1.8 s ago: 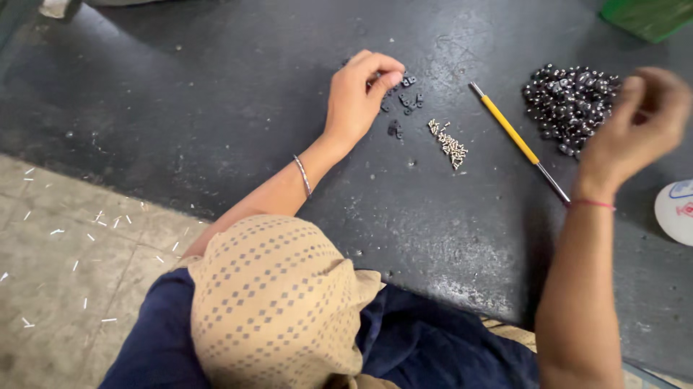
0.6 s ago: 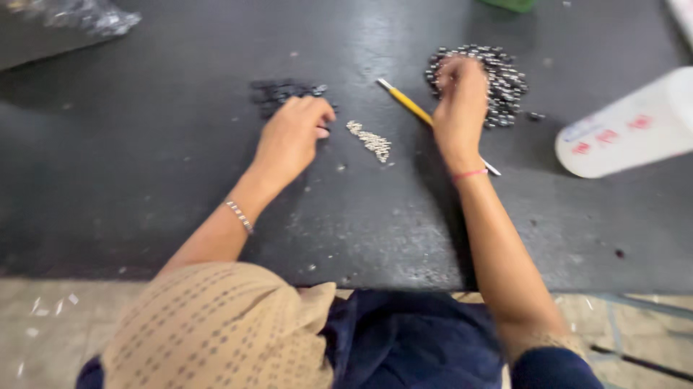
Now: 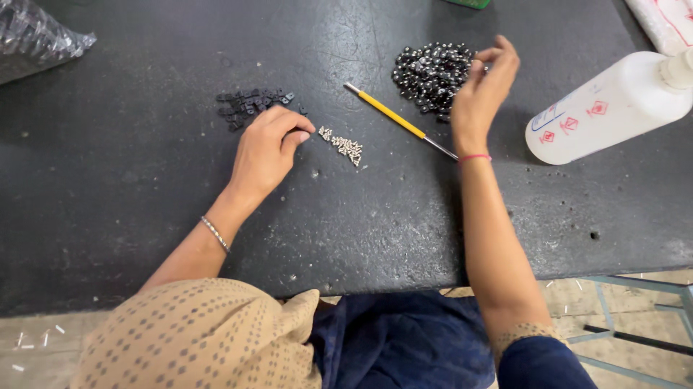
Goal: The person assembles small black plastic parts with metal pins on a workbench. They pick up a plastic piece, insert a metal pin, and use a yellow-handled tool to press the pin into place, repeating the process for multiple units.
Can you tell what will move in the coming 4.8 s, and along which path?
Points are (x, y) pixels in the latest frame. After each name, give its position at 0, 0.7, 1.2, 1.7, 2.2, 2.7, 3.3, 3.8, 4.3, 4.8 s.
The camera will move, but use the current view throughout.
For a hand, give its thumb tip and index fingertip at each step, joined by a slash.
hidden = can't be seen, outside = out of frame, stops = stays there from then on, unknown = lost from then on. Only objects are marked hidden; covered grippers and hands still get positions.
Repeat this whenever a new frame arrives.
small black plastic part: hidden (303, 136) (303, 140) (337, 139) (347, 133) (351, 130) (352, 134) (350, 126) (328, 116) (334, 119)
left hand: (303, 133)/(305, 126) (296, 141)/(299, 131) (297, 146)/(300, 135) (328, 144)/(330, 137) (343, 138)/(343, 135) (346, 136)/(346, 131) (347, 139)/(347, 135) (341, 129)/(341, 122) (328, 120)/(335, 113) (332, 123)/(335, 122)
right hand: (479, 40)/(485, 31) (353, 102)/(353, 89) (336, 121)/(333, 106) (360, 128)/(363, 121) (364, 128)/(362, 120) (357, 132)/(361, 128) (358, 133)/(356, 129) (364, 122)/(362, 113) (353, 135)/(350, 125) (352, 130)/(351, 128)

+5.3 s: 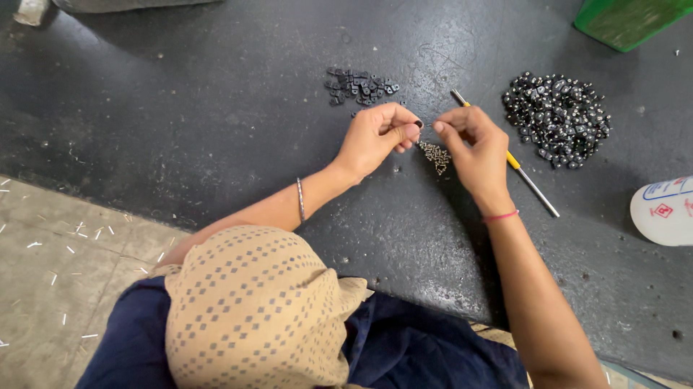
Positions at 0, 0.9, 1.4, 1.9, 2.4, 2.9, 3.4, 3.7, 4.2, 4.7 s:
small black plastic part: (418, 124) (429, 131) (428, 134) (420, 145) hidden hidden hidden hidden hidden hidden
small black plastic part: hidden hidden hidden hidden hidden hidden (390, 121) (415, 120) (423, 126) (426, 129)
left hand: (414, 127)/(417, 128) (423, 138)/(425, 132) (420, 143)/(423, 137) (413, 153)/(418, 145) (372, 90)/(374, 82) (393, 125)/(392, 114) (392, 126)/(389, 119) (412, 127)/(415, 112) (416, 133)/(417, 127) (420, 135)/(420, 128)
right hand: (440, 125)/(445, 123) (440, 131)/(442, 126) (435, 136)/(441, 126) (423, 144)/(426, 143) (579, 114)/(592, 99) (442, 139)/(433, 128) (429, 144)/(431, 138) (436, 128)/(439, 123) (428, 133)/(435, 127) (434, 132)/(437, 119)

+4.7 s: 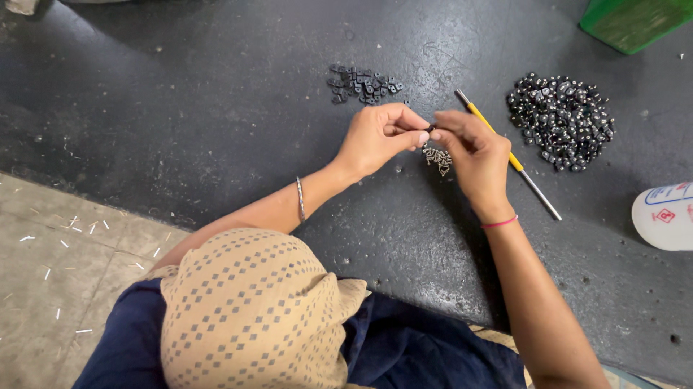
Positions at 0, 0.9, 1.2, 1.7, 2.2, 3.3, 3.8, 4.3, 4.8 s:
small black plastic part: (430, 129) (425, 123) (425, 124) (427, 130) (429, 136) (413, 114) (418, 118) (426, 131) (428, 136)
left hand: (424, 135)/(424, 128) (417, 128)/(416, 124) (417, 130)/(417, 125) (421, 136)/(422, 129) (421, 141)/(425, 136) (410, 120)/(415, 113) (415, 129)/(418, 115) (422, 138)/(421, 133) (424, 143)/(422, 140)
right hand: (438, 132)/(441, 119) (442, 130)/(442, 121) (442, 128)/(444, 122) (435, 132)/(442, 130) (437, 136)/(436, 129) (433, 143)/(431, 130) (441, 132)/(443, 127) (434, 133)/(441, 128) (436, 135)/(435, 129)

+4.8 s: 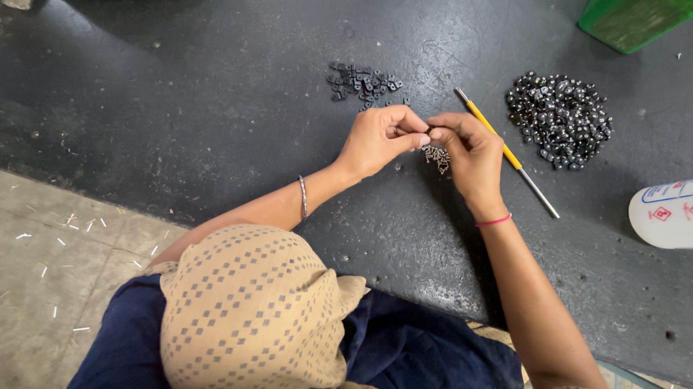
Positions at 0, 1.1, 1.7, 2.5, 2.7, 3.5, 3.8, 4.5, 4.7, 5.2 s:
small black plastic part: hidden hidden hidden (413, 120) (417, 122) (423, 129) (424, 128) (405, 95) (406, 98) (404, 103)
left hand: (425, 137)/(423, 134) (397, 100)/(399, 95) (383, 113)/(391, 107) (408, 125)/(410, 114) (410, 128)/(410, 119) (416, 133)/(416, 127) (417, 133)/(418, 128) (401, 101)/(413, 94) (402, 105)/(416, 97) (403, 108)/(412, 105)
right hand: (437, 130)/(436, 124) (521, 100)/(521, 100) (443, 127)/(433, 112) (429, 130)/(431, 122) (428, 130)/(432, 124) (430, 131)/(429, 123) (432, 132)/(431, 124) (409, 146)/(411, 133) (412, 145)/(411, 135) (425, 133)/(430, 126)

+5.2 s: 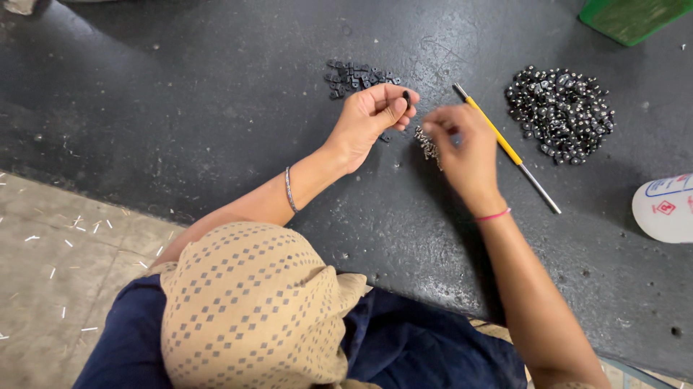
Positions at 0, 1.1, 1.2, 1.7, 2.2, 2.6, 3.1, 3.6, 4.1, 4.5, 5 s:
yellow-handled metal tool: (507, 148) (507, 148) (507, 148) (507, 148) (507, 148) (507, 148) (507, 148) (507, 148) (509, 149) (502, 150) (483, 154)
small black plastic part: (406, 97) (423, 118) (424, 119) (424, 123) (425, 126) (423, 132) (429, 115) (412, 106) (398, 97) (406, 100) (402, 102)
left hand: (405, 102)/(414, 100) (415, 123)/(417, 121) (415, 124)/(415, 121) (417, 128)/(415, 126) (418, 130)/(415, 129) (420, 139)/(412, 136) (417, 137)/(425, 109) (407, 107)/(413, 101) (394, 97)/(397, 91) (402, 103)/(406, 98) (397, 102)/(399, 97)
right hand: (427, 127)/(432, 120) (435, 123)/(438, 118) (433, 124)/(437, 119) (431, 127)/(436, 122) (430, 128)/(436, 122) (427, 133)/(427, 130) (438, 120)/(432, 121) (480, 106)/(479, 103) (481, 112)/(479, 105) (480, 132)/(481, 119) (457, 144)/(452, 130)

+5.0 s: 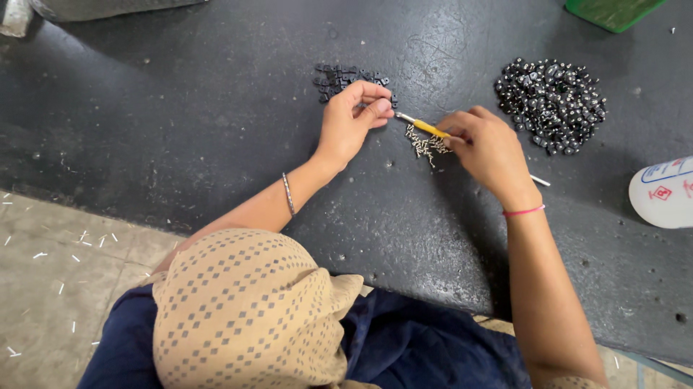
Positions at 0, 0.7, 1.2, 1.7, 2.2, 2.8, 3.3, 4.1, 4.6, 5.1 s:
yellow-handled metal tool: (472, 149) (486, 140) (483, 140) (485, 142) (475, 142) (489, 133) (497, 120) (492, 128) (494, 128) (490, 115)
left hand: (385, 102)/(387, 97) (392, 106)/(393, 101) (392, 106)/(394, 101) (392, 121)/(396, 114) (416, 140)/(426, 119) (409, 131)/(417, 118) (383, 94)/(385, 86) (386, 109)/(381, 100) (389, 117)/(396, 103) (384, 104)/(390, 94)
right hand: (447, 141)/(441, 127) (462, 130)/(462, 115) (462, 139)/(460, 129) (465, 138)/(454, 128) (461, 142)/(445, 131) (480, 128)/(465, 118) (483, 113)/(471, 97) (471, 123)/(472, 116) (477, 123)/(475, 113) (478, 121)/(465, 97)

